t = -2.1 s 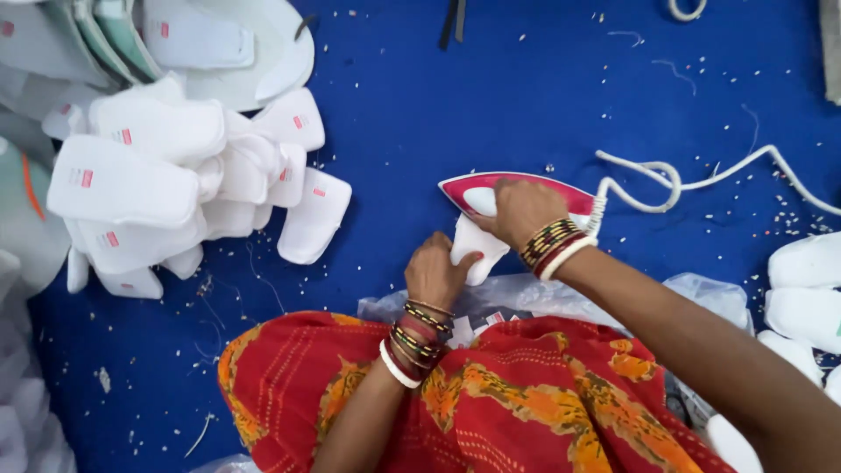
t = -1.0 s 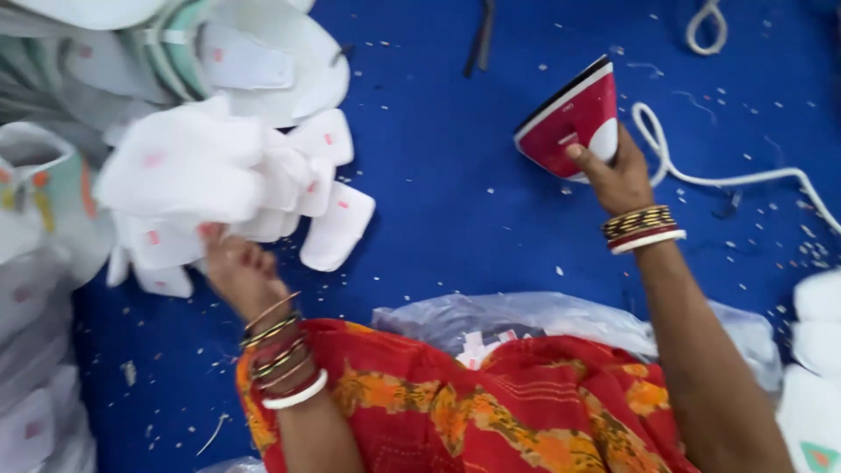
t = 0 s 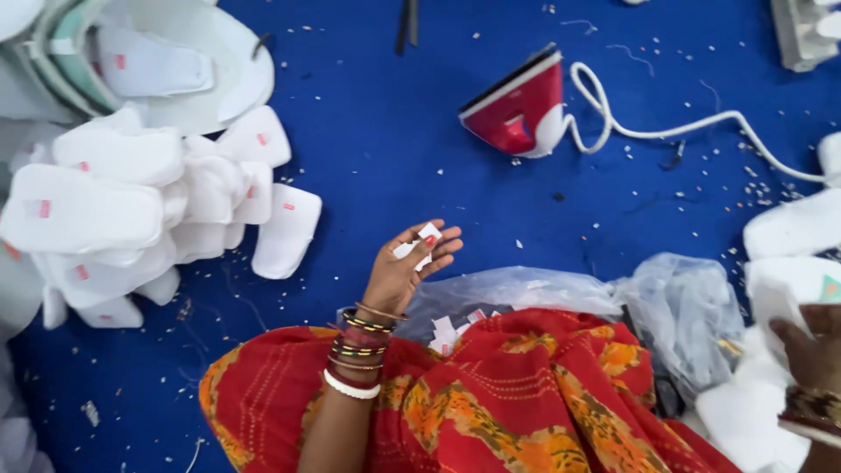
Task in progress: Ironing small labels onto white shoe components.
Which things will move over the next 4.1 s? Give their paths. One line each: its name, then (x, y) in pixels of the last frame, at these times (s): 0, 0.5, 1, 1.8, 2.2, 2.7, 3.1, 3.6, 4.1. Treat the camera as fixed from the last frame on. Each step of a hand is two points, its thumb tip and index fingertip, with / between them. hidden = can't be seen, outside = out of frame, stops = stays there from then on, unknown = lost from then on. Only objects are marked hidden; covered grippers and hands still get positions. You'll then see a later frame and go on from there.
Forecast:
red and white electric iron: (519, 109) (519, 109) (519, 109) (519, 109) (519, 109) (476, 189) (467, 178) (452, 187) (445, 165)
white shoe tongue: (795, 302) (437, 218) (438, 225) (438, 218) (437, 218) (434, 226) (437, 233) stops
bunch of small white labels: (417, 247) (381, 239) (404, 253) hidden hidden hidden hidden hidden hidden
small label with red print: hidden (391, 228) (426, 239) (432, 205) (426, 209) (245, 202) (50, 194) stops
left hand: (429, 235)/(439, 223) (395, 238)/(394, 242) (431, 245)/(431, 251) (450, 248)/(442, 201) (450, 251)/(439, 204) (449, 254)/(439, 207) (448, 251)/(408, 241) (451, 251)/(414, 253) (437, 245)/(411, 250)
right hand: (763, 324)/(798, 322) (450, 247)/(435, 236) (457, 231)/(444, 224) (447, 193)/(450, 184) (523, 173)/(563, 158) (442, 194)/(480, 176) (435, 181)/(467, 162) (420, 191)/(450, 170) (421, 161)/(459, 138)

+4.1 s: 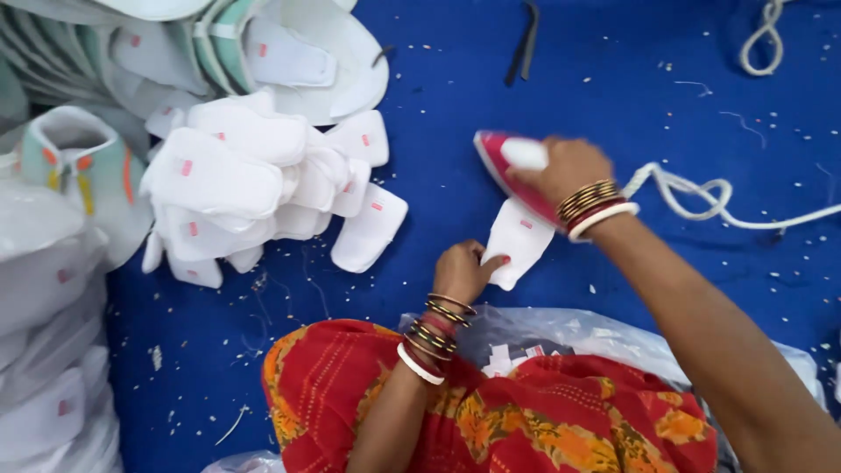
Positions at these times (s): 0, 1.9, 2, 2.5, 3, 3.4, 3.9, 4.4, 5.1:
red and white electric iron: (536, 179) (639, 147) (639, 147) (639, 147) (639, 147) (639, 147) (591, 180) (557, 205) (549, 241)
white shoe tongue: (518, 242) (189, 151) stops
white shoe tongue: hidden hidden (629, 265) (512, 231) (512, 238) (511, 236) (508, 241) (507, 243) (502, 257)
small label with red print: hidden hidden hidden (508, 252) (533, 228) (531, 226) (524, 230) hidden hidden
left hand: (502, 257)/(475, 257) (491, 249)/(508, 236) (486, 246)/(501, 233) (494, 253)/(501, 251) (503, 252)/(510, 243) (503, 263)/(520, 226) (497, 267)/(515, 231) (498, 259)/(466, 243) (503, 259)/(461, 254)

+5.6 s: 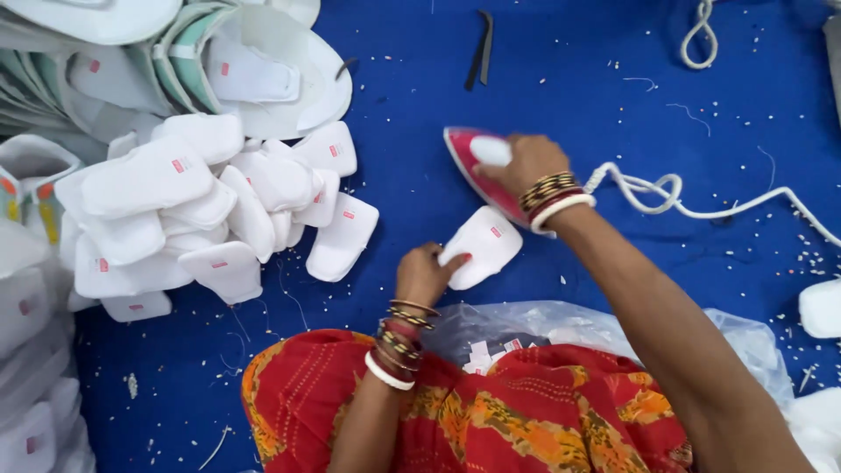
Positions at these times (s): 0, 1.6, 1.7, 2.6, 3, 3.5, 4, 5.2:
red and white electric iron: (502, 175) (577, 162) (577, 162) (577, 162) (577, 162) (577, 162) (577, 165) (492, 215)
white shoe tongue: (481, 247) (152, 163) stops
white shoe tongue: (823, 309) hidden hidden (474, 254) (474, 256) (475, 251) (479, 252) (470, 263)
bunch of small white labels: hidden (448, 252) (445, 251) (450, 259) (459, 270) hidden hidden hidden
small label with red print: hidden (470, 242) (461, 244) (479, 247) (487, 238) (485, 230) (482, 236) hidden
left hand: (464, 252)/(434, 256) (460, 241)/(464, 237) (457, 243)/(460, 236) (470, 258)/(465, 219) (477, 272)/(472, 262) (482, 273)/(477, 232) (479, 274)/(477, 236) (478, 272)/(436, 265)

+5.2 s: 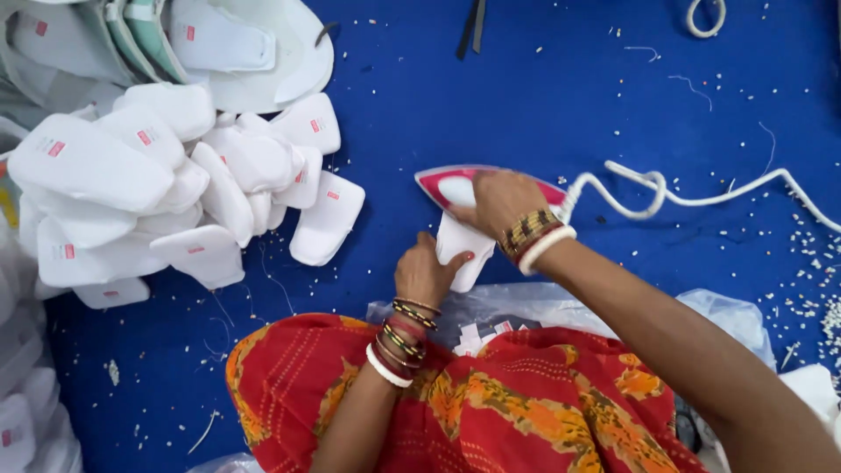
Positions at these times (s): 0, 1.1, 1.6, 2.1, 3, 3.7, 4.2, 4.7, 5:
red and white electric iron: (486, 198) (589, 115) (593, 115) (593, 115) (593, 115) (593, 115) (594, 121) (523, 198) (513, 175)
white shoe tongue: (464, 248) (162, 199) stops
bunch of small white labels: hidden (297, 232) (444, 235) (431, 234) (450, 247) hidden hidden hidden hidden
small label with red print: hidden hidden hidden hidden (461, 235) (487, 212) stops
left hand: (472, 257)/(429, 250) (295, 212)/(295, 206) (451, 228)/(465, 203) (437, 224)/(445, 217) (452, 227)/(468, 228) (474, 250)/(479, 214) (473, 252)/(475, 214) (473, 250)/(477, 218) (470, 247)/(441, 236)
right hand: (450, 213)/(488, 204) (577, 155)/(595, 127) (816, 338)/(821, 316) unknown

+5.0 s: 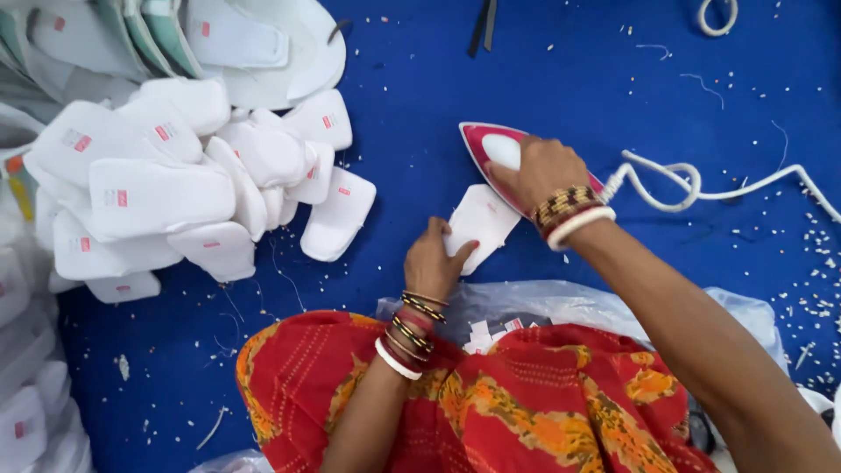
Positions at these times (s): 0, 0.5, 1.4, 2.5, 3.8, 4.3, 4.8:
red and white electric iron: (523, 171) (509, 186) (599, 114) (614, 112) stops
white shoe tongue: (480, 229) (474, 232) (114, 228) (132, 292) stops
bunch of small white labels: hidden hidden (229, 258) (421, 232) hidden hidden hidden
small label with red print: hidden hidden hidden (429, 219) (500, 218) (505, 219) (501, 209)
left hand: (476, 243)/(447, 231) (474, 243)/(437, 235) (203, 232)/(228, 238) (419, 217)/(425, 209) (490, 243)/(484, 232) (491, 241)/(483, 230) (493, 242)/(496, 211)
right hand: (488, 174)/(528, 164) (468, 191)/(503, 181) (582, 153)/(604, 125) unknown

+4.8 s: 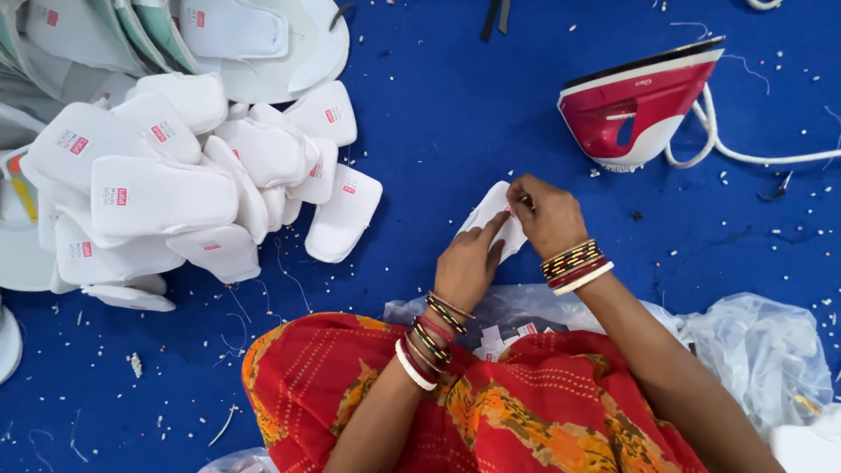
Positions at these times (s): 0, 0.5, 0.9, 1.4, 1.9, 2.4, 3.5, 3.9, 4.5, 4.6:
red and white electric iron: (637, 105) (637, 105) (563, 172) (539, 182) (522, 191) (522, 162) (611, 98) stops
white shoe tongue: (493, 223) (495, 222) (494, 226) (487, 231) (487, 234) (494, 232) (247, 278) stops
white shoe tongue: hidden hidden hidden hidden hidden hidden (785, 465) (802, 336) (487, 218) (488, 218)
small label with red print: (509, 210) (505, 210) (503, 214) (266, 270) stops
left hand: (500, 244)/(504, 212) (496, 244)/(501, 211) (495, 246)/(502, 213) (480, 248)/(449, 227) (486, 244)/(449, 237) (475, 245)/(448, 244) (456, 239)/(481, 218) (467, 241)/(483, 206) (467, 246)/(475, 217) (473, 252)/(483, 219)
right hand: (513, 203)/(513, 193) (598, 165)/(642, 147) (534, 168)/(573, 158) (500, 180)/(540, 174) (483, 191)/(517, 184) (495, 165)/(532, 146) outside/(805, 429) (745, 356)/(787, 313) (486, 261)/(482, 237) (483, 262)/(475, 243)

